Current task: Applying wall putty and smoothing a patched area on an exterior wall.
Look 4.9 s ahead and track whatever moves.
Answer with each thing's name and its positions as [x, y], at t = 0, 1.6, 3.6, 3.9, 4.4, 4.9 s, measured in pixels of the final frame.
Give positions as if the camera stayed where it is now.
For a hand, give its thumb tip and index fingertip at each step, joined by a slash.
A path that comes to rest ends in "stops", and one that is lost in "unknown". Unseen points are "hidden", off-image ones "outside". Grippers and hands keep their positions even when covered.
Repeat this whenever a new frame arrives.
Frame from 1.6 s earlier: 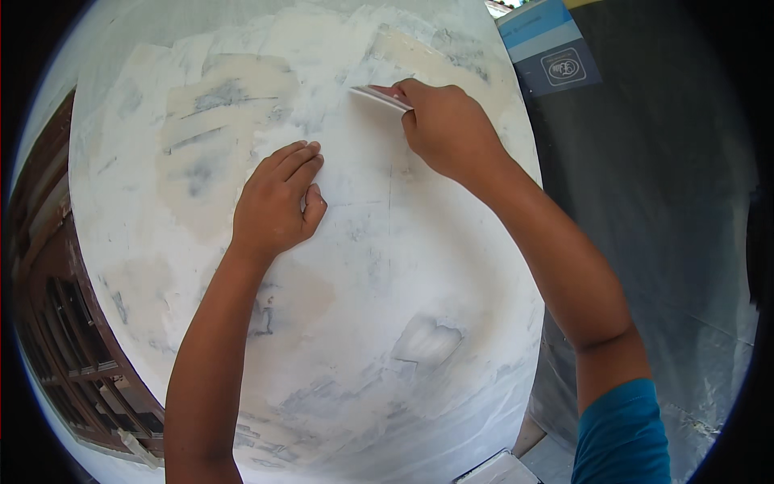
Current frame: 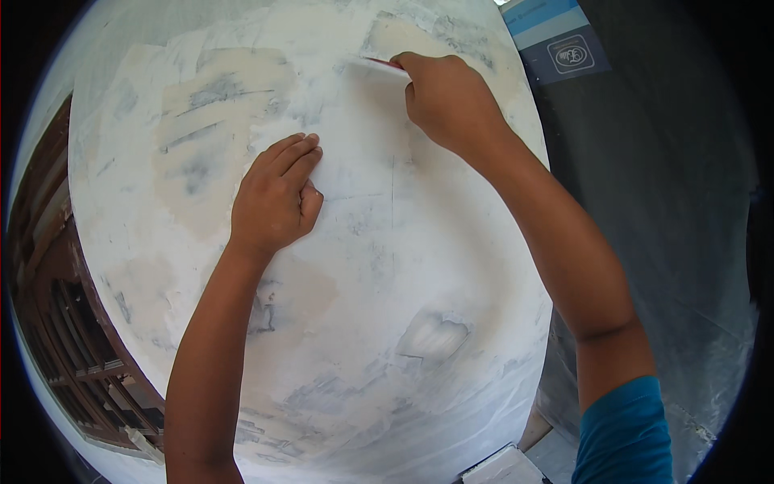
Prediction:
red putty scraper: [385, 65] [436, 14] [409, 32] [385, 103] [398, 74] [405, 78]
right hand: [425, 75]/[410, 59] [461, 39]/[448, 27] [443, 46]/[432, 40] [405, 118]/[396, 97] [423, 102]/[409, 92] [419, 102]/[415, 83]

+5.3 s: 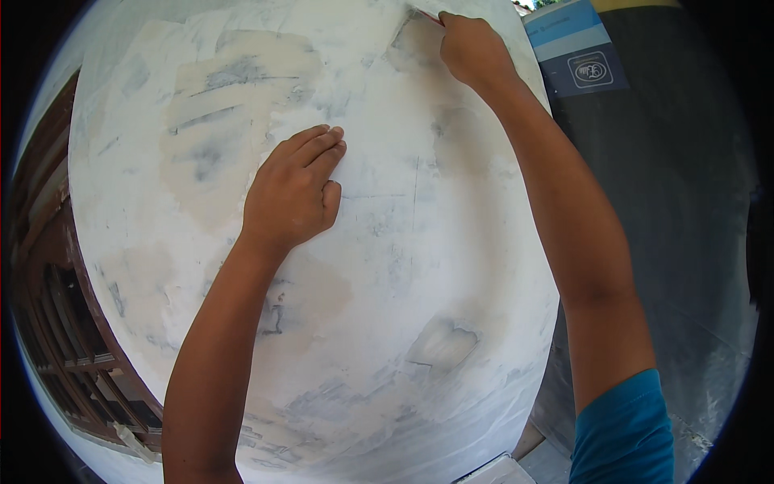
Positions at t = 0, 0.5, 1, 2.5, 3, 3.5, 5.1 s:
red putty scraper: [429, 17] [472, 25] [456, 34] [382, 144] [419, 111] [403, 56] [387, 145]
right hand: [451, 47]/[444, 34] [484, 54]/[475, 35] [472, 78]/[463, 62] [409, 167]/[398, 136] [446, 139]/[433, 109] [420, 82]/[413, 65] [407, 182]/[395, 146]

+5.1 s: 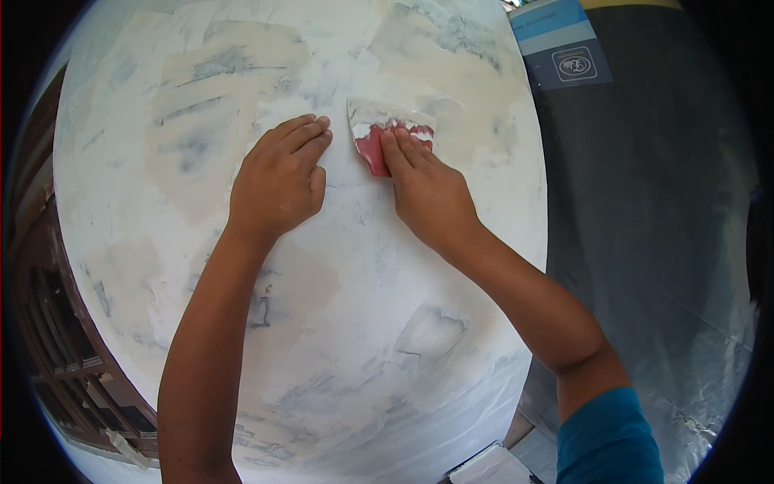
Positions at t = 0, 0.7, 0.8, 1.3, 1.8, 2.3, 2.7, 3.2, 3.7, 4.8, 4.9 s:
red putty scraper: [385, 132] [466, 461] [493, 483] outside outside [491, 470] outside [480, 483] outside stops
left hand: [299, 162]/[323, 135] [386, 451]/[396, 436] outside/[400, 482] outside outside outside stops
right hand: [404, 170]/[393, 134] [473, 472]/[470, 466] outside outside outside [499, 471]/[495, 468] outside [484, 480]/[486, 479] outside outside outside

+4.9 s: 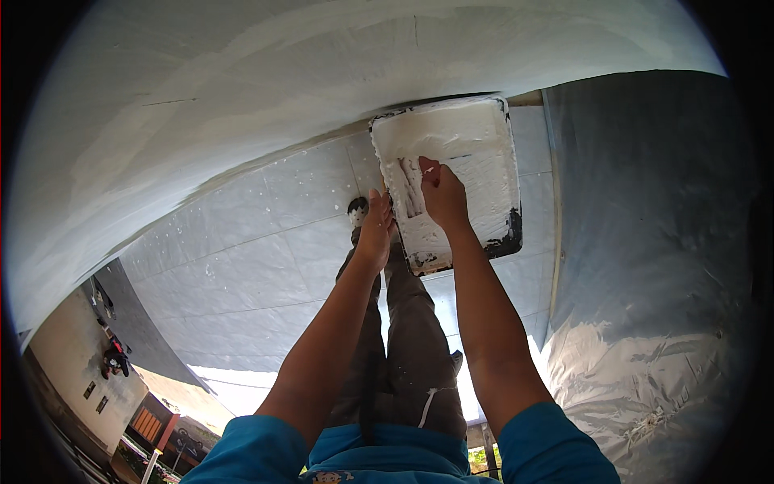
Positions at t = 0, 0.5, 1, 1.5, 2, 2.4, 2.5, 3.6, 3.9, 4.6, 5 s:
red putty scraper: [415, 184] [419, 177] [417, 174] [417, 172] [422, 169] [410, 183] [421, 167] [410, 178] [410, 186] [409, 195] [422, 183]
right hand: [427, 177]/[435, 175] [424, 175]/[432, 170] [424, 178]/[432, 173] [424, 177]/[434, 173] [423, 180]/[431, 175] [420, 176]/[430, 170] [424, 169]/[435, 166] [419, 172]/[430, 162] [415, 180]/[425, 170] [418, 191]/[428, 182] [426, 188]/[438, 179]

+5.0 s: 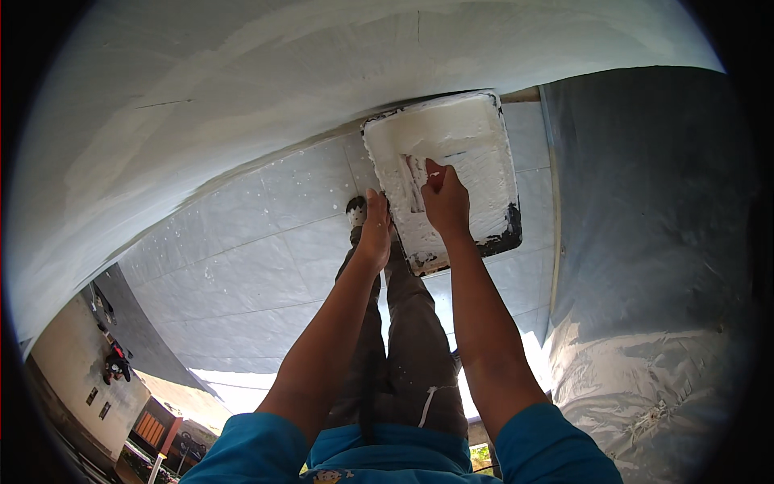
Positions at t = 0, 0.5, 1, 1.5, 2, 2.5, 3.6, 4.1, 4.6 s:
red putty scraper: [418, 180] [404, 181] [420, 183] [419, 192] [417, 198] [418, 208] [475, 193] hidden hidden
right hand: [422, 185]/[435, 176] [413, 178]/[420, 170] [426, 184]/[431, 171] [428, 190]/[428, 187] [426, 192]/[425, 192] [427, 198]/[425, 196] [490, 195]/[488, 199] unknown

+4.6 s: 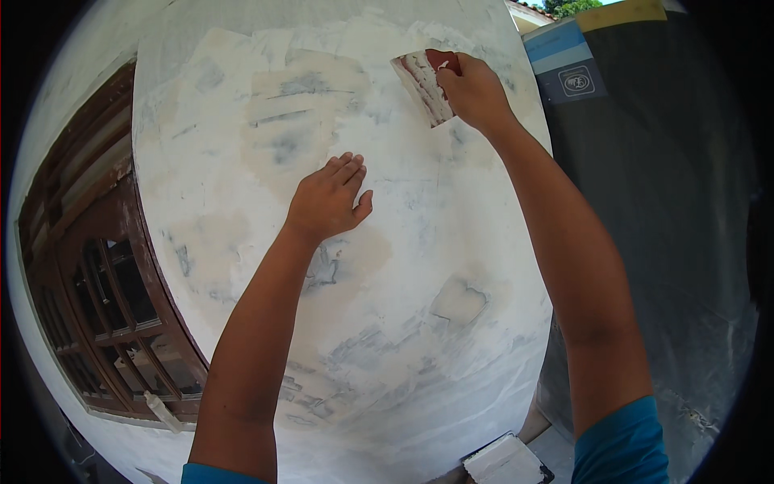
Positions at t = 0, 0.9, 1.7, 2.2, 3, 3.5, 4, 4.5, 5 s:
red putty scraper: [428, 83] [398, 95] [387, 146] [402, 92] [403, 140] [396, 143] [402, 145] [394, 167] [391, 183]
left hand: [361, 188]/[360, 170] [346, 190]/[353, 175] [344, 192]/[345, 181] [343, 192]/[349, 179] [348, 190]/[350, 180] [347, 189]/[351, 180] [346, 189]/[350, 180] [340, 191]/[343, 181] [336, 192]/[344, 180]
right hand: [444, 72]/[442, 73] [427, 124]/[417, 112] [423, 155]/[414, 143] [433, 114]/[429, 114] [412, 159]/[406, 132] [405, 156]/[398, 129] [410, 157]/[407, 140] [414, 165]/[401, 145] [411, 190]/[409, 182]

